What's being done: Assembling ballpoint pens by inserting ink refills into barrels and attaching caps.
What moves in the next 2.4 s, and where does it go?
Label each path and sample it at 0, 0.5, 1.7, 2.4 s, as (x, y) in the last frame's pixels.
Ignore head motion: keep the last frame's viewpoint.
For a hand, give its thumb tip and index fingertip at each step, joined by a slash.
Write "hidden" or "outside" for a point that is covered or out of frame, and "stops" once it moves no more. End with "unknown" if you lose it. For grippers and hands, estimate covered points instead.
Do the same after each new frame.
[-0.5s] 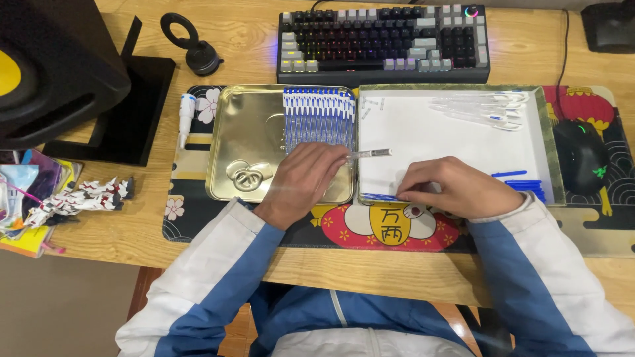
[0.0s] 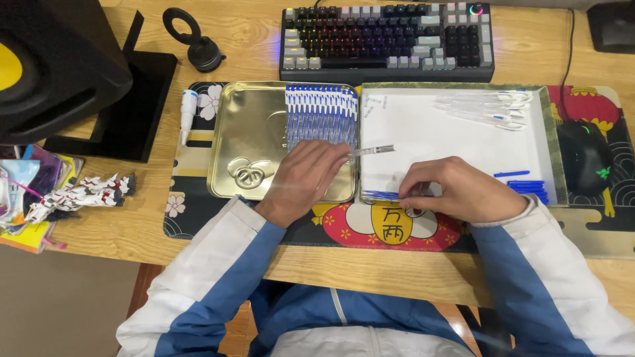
blue ink refill: hidden (409, 201) (484, 134) (467, 138)
right hand: (405, 208)/(395, 198) (405, 207)/(400, 200) (476, 136)/(449, 136) (457, 142)/(431, 144)

